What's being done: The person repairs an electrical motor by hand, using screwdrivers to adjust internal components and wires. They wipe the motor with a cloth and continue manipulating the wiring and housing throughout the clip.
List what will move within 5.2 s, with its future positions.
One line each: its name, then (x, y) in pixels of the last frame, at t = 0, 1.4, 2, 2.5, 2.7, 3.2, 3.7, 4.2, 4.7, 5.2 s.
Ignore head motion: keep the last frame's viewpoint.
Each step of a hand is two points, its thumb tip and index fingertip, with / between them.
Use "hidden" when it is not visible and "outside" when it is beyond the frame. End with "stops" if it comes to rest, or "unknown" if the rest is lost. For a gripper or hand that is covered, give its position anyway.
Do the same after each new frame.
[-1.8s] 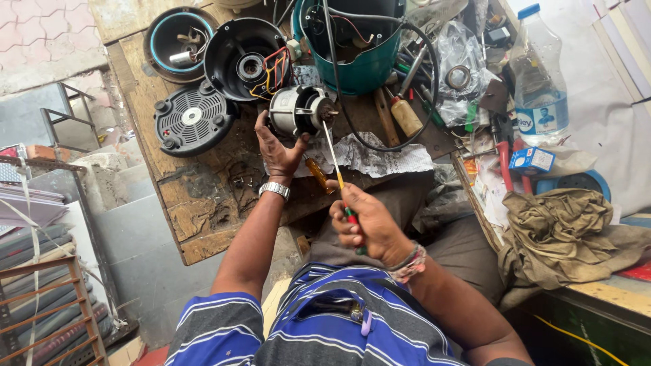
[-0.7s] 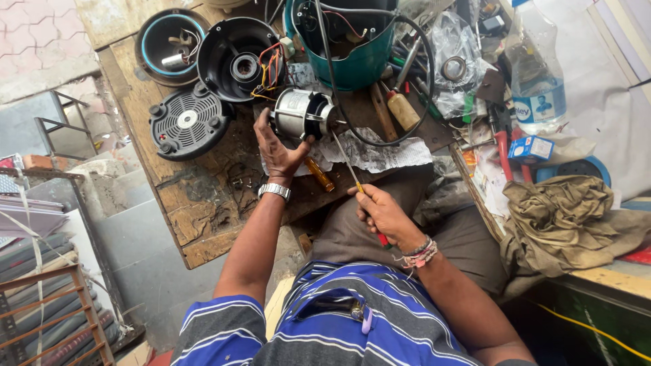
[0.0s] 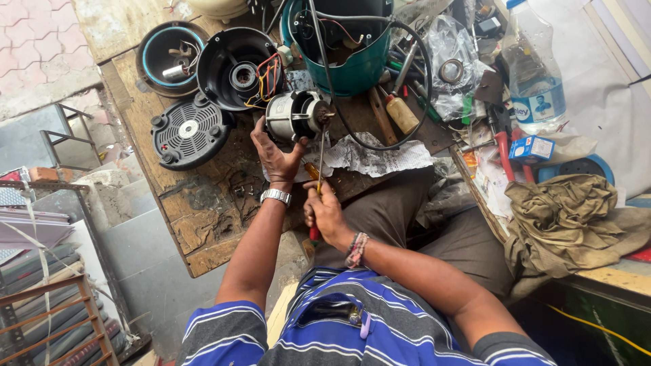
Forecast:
silver electric motor: (295, 115) (293, 115) (293, 113) (296, 115) (295, 115) (296, 114) (294, 110) (303, 118) (308, 119) (307, 123)
long screwdriver with red and green handle: (319, 185) (319, 185) (310, 186) (338, 191) (334, 189) (328, 188) (316, 180) (324, 158) (382, 190) (375, 193)
left hand: (307, 136)/(265, 117) (299, 134)/(262, 114) (297, 135)/(263, 113) (301, 133)/(263, 114) (301, 135)/(263, 114) (303, 134)/(264, 115) (304, 131)/(263, 113) (315, 139)/(268, 117) (317, 146)/(271, 119) (316, 147)/(271, 119)
right hand: (308, 191)/(304, 188) (315, 182)/(302, 191) (304, 183)/(295, 190) (333, 192)/(323, 202) (331, 186)/(321, 196) (327, 184)/(313, 195) (312, 181)/(303, 189) (319, 150)/(310, 161) (379, 201)/(376, 186) (375, 202)/(369, 193)

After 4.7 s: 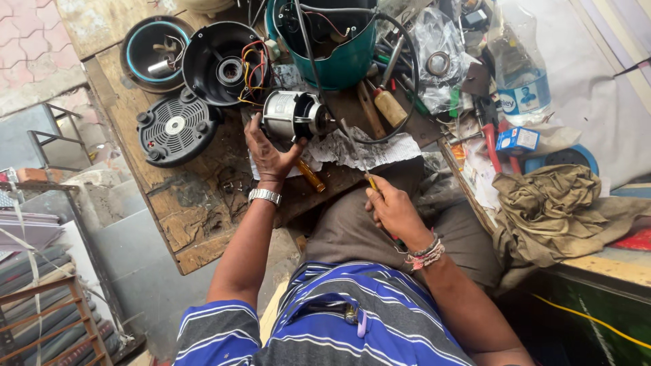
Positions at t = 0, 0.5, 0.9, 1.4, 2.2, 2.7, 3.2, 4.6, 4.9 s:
long screwdriver with red and green handle: (371, 183) (364, 187) (361, 192) (353, 185) (346, 187) (398, 176) (375, 182) (395, 73) (395, 73)
right hand: (368, 194)/(365, 180) (365, 195)/(359, 186) (361, 200)/(356, 190) (354, 193)/(348, 184) (347, 195)/(338, 188) (394, 190)/(394, 172) (377, 194)/(375, 181) (350, 173)/(355, 158) (357, 158)/(351, 150)

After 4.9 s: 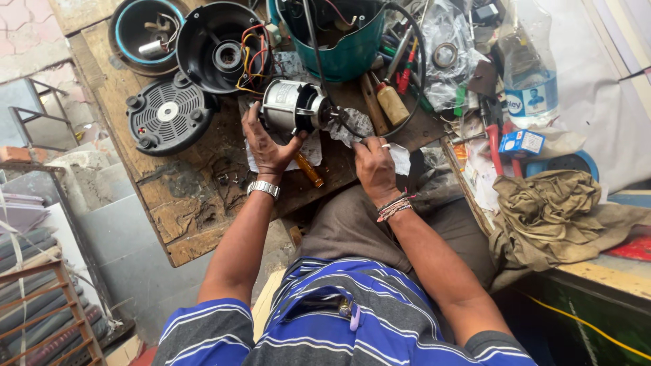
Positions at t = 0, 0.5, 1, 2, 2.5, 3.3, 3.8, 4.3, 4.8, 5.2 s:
stained crumpled paper sheet: (356, 131) (349, 151) (348, 144) (343, 136) stops
right hand: (359, 150)/(354, 141) (362, 171)/(356, 166) (362, 161)/(356, 156) (337, 125)/(331, 106) (331, 126)/(333, 103) (250, 231)/(240, 222) (328, 144)/(326, 128) (355, 148)/(359, 135) (355, 148)/(358, 137) (357, 157)/(360, 146)

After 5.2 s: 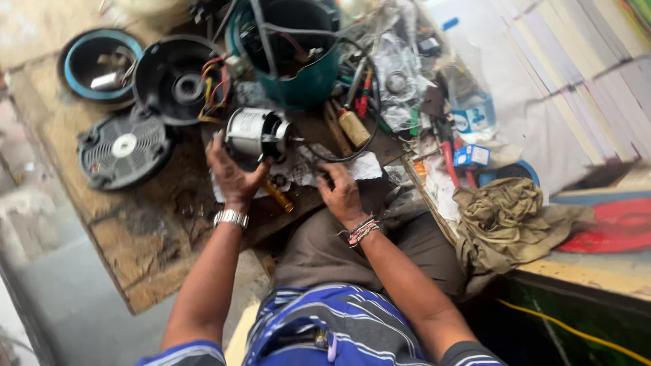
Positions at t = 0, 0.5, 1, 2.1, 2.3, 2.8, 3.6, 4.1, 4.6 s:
silver electric motor: (258, 134) (250, 123) (258, 124) (282, 118) stops
small khaki rag: (524, 236) (524, 236) (534, 206) (611, 172) (600, 169) (607, 208) (513, 239) (411, 193) (342, 205)
large crumpled olive cloth: (500, 210) (500, 210) (500, 210) (541, 197) (528, 187) (526, 164) (509, 157) stops
left hand: (274, 157)/(225, 131) (261, 150)/(213, 122) (268, 151)/(218, 121) (349, 221)/(349, 191) (347, 218)/(346, 188) (432, 254)/(447, 208) (391, 201)/(404, 192) (418, 219)/(429, 202) (322, 179)/(331, 177)
right hand: (323, 176)/(325, 165) (349, 170)/(356, 141) (485, 181)/(501, 167) outside outside outside (525, 268)/(535, 260) (442, 169)/(436, 170) (360, 229)/(351, 214)

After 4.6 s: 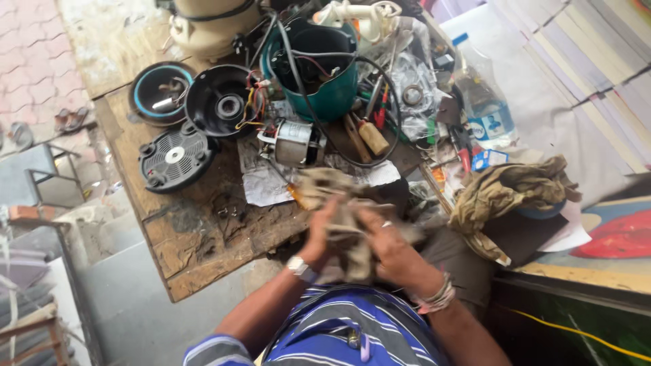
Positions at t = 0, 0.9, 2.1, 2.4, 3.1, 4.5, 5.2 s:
silver electric motor: (297, 143) (297, 143) (297, 143) (304, 129) (301, 138) (294, 142) (296, 141)
small khaki rag: (344, 219) (271, 216) (384, 231) (361, 230) (369, 231) (337, 188) (342, 195)
dark grey power cord: (396, 99) (419, 2) (396, 53) stops
left hand: (333, 200)/(342, 200) (250, 188)/(275, 189) (300, 173)/(284, 151) (333, 143)/(298, 108) (315, 163)/(284, 124) (303, 167)/(280, 129) (303, 162)/(280, 124)
right hand: (364, 247)/(356, 233) (422, 22)/(423, 8) (381, 214)/(378, 206) (354, 251)/(350, 232) (364, 242)/(356, 225) (327, 163)/(327, 161) (338, 157)/(343, 152)

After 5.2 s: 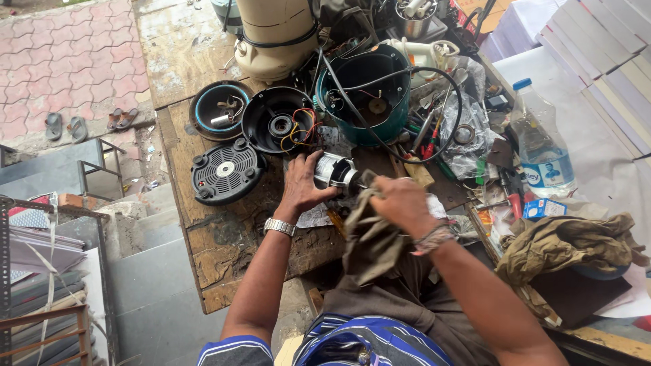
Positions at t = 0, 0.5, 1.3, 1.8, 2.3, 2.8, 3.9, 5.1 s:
small khaki rag: (372, 232) (355, 223) (358, 225) (466, 211) (388, 216) (373, 218) (431, 243) (431, 243)
right hand: (373, 192)/(378, 188) (357, 188)/(359, 178) (355, 190)/(360, 186) (482, 195)/(492, 179) (355, 198)/(356, 193) (352, 196)/(352, 196) (351, 194)/(358, 187) (352, 194)/(358, 185)

